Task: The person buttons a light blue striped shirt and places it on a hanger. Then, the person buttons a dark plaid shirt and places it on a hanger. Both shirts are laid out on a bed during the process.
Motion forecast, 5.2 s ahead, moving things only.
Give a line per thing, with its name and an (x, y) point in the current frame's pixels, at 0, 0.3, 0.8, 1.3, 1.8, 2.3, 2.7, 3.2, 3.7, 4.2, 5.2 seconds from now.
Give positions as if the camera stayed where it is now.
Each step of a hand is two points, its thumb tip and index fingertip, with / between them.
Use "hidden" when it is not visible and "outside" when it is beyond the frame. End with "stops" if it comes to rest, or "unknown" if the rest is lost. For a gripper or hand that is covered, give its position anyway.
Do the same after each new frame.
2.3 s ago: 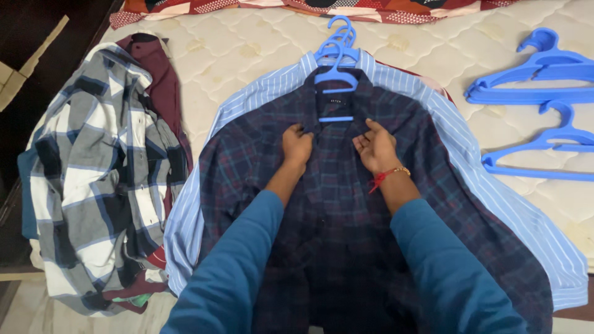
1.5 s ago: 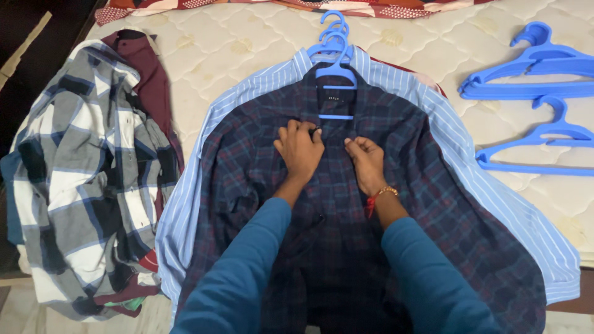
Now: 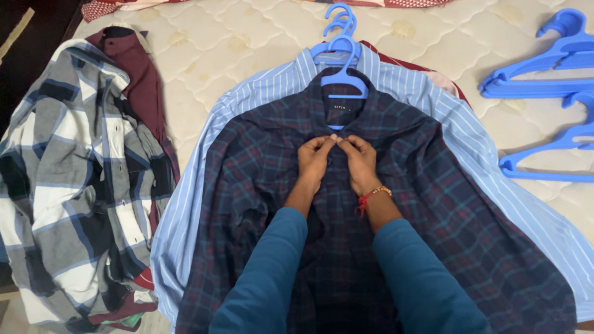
dark navy plaid shirt: (339, 199) (341, 200) (340, 203) (341, 205) (339, 202) (339, 202) (337, 202) (338, 202) (333, 214) (333, 228) (335, 221)
left hand: (334, 136)/(335, 140) (336, 137)/(335, 139) (338, 141)/(340, 140) (333, 143)/(336, 142) (331, 141)/(334, 142) (328, 142)/(329, 141) (329, 140)/(329, 141) (314, 142)/(312, 133) (310, 193)/(297, 178) (325, 215)/(306, 211) (326, 183)/(321, 178)
right hand: (340, 141)/(340, 144) (347, 143)/(346, 140) (345, 141)/(344, 143) (341, 143)/(340, 145) (337, 144)/(337, 146) (336, 146)/(340, 152) (338, 147)/(335, 146) (351, 144)/(357, 133) (317, 174)/(341, 142) (355, 192)/(359, 189) (335, 178)/(344, 170)

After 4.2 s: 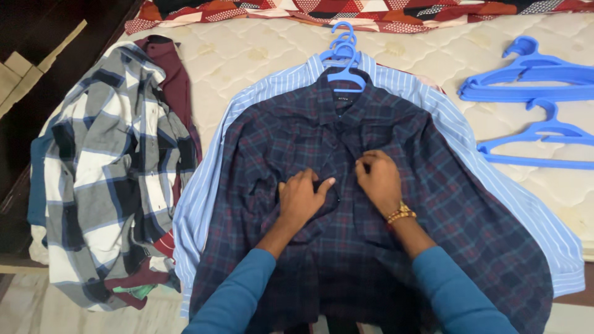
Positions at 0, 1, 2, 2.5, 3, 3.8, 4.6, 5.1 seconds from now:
left hand: (331, 182)/(314, 180) (333, 153)/(329, 150) (336, 148)/(332, 154) (334, 153)/(334, 154) (334, 151)/(334, 154) (334, 151)/(333, 153) (335, 153)/(335, 161) (335, 152)/(334, 160)
right hand: (359, 162)/(361, 161) (340, 156)/(347, 151) (348, 144)/(345, 149) (339, 156)/(342, 153) (344, 155)/(344, 149) (344, 156)/(340, 158) stops

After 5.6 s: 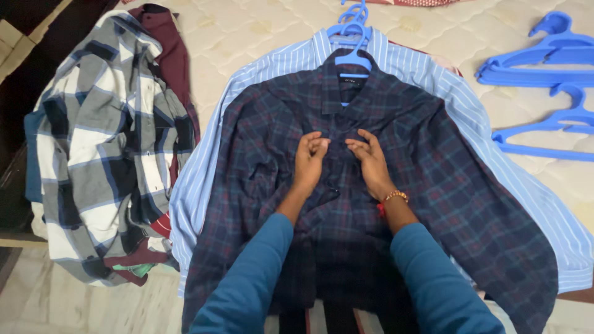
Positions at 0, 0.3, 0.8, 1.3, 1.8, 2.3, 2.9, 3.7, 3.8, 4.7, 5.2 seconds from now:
dark navy plaid shirt: (342, 178) (344, 183) (346, 192) (344, 189) (347, 185) (346, 182) stops
left hand: (326, 143)/(322, 133) (335, 180)/(331, 163) (337, 184)/(333, 174) (341, 171)/(336, 169) (344, 167)/(343, 167) (344, 167)/(343, 168) (346, 170)/(344, 168) (346, 168)/(346, 168) (345, 168)/(345, 168) (340, 169)/(344, 168) (346, 166)/(345, 171)
right hand: (355, 147)/(359, 130) (342, 168)/(353, 144) (364, 180)/(367, 170) (356, 172)/(360, 169) (357, 166)/(360, 161) (349, 169)/(356, 167) (351, 169)/(356, 166) (350, 171)/(350, 165) (352, 170)/(350, 165) (348, 172)/(349, 170) (346, 174)/(347, 173)

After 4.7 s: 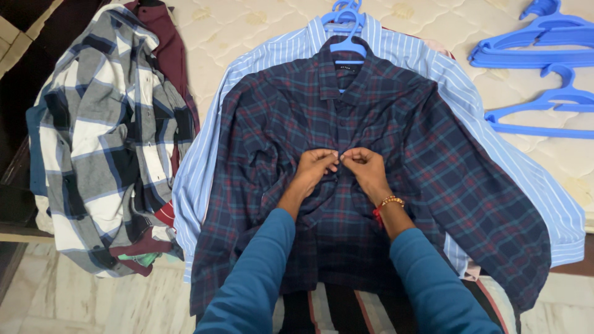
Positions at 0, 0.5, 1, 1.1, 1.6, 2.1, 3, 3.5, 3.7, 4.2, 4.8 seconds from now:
dark navy plaid shirt: (342, 166) (341, 166) (340, 166) (339, 167) (339, 166) (339, 164) (339, 154) (337, 160) (338, 163) stops
left hand: (335, 156)/(338, 156) (340, 152)/(340, 158) (336, 154)/(336, 158) (336, 152)/(336, 157) (282, 153)/(271, 140) (289, 139)/(288, 130) (271, 63)/(264, 63) (320, 175)/(299, 156) (325, 202)/(310, 202) (311, 205)/(301, 199) (337, 222)/(321, 216)
right hand: (343, 158)/(344, 156) (340, 160)/(342, 160) (345, 158)/(341, 158) (346, 159)/(342, 159) (378, 159)/(379, 145) (386, 137)/(387, 134) (385, 84)/(388, 87) (348, 167)/(366, 153) (359, 192)/(385, 182) (364, 185)/(375, 176) (356, 160)/(357, 152)

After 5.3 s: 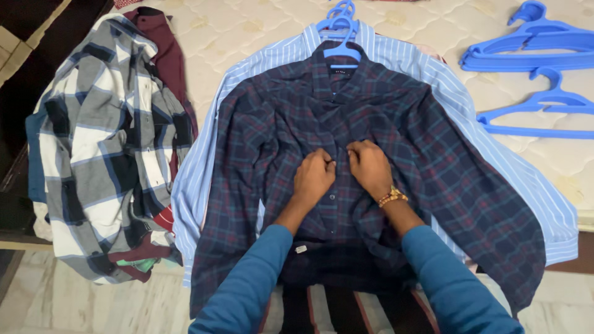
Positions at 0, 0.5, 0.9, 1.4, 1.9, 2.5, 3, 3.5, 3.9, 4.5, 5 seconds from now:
left hand: (332, 163)/(326, 158) (331, 159)/(331, 159) (332, 159)/(332, 160) (328, 163)/(329, 161) (330, 158)/(330, 162) (329, 162)/(327, 163) (284, 173)/(282, 158) (254, 135)/(245, 137) (274, 135)/(266, 126) (311, 157)/(305, 153) (332, 167)/(332, 168)
right hand: (350, 151)/(350, 146) (336, 160)/(341, 159) (336, 159)/(336, 156) (338, 160)/(336, 159) (333, 163)/(335, 161) (340, 161)/(336, 160) (369, 174)/(361, 161) (371, 131)/(375, 131) (358, 144)/(367, 137) (352, 156)/(362, 153) (344, 171)/(347, 166)

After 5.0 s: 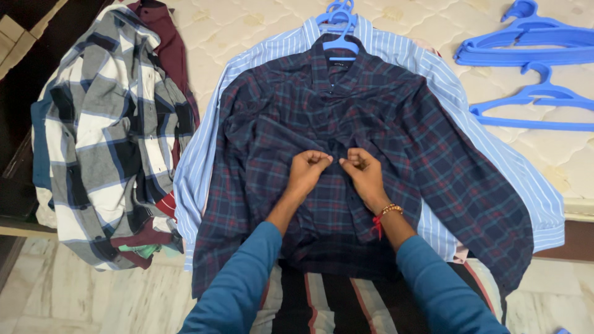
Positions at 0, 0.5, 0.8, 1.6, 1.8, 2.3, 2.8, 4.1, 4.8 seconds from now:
left hand: (329, 157)/(329, 158) (322, 155)/(324, 155) (327, 157)/(327, 156) (327, 156)/(328, 156) (326, 157)/(327, 156) (320, 157)/(322, 158) (326, 167)/(328, 166) (326, 163)/(324, 169) (324, 162)/(322, 169)
right hand: (341, 161)/(344, 156) (344, 159)/(345, 156) (335, 161)/(343, 165) (343, 155)/(340, 157) (342, 155)/(342, 153) (339, 183)/(341, 178) (333, 167)/(336, 168) (328, 165)/(332, 166) (334, 166)/(331, 167)

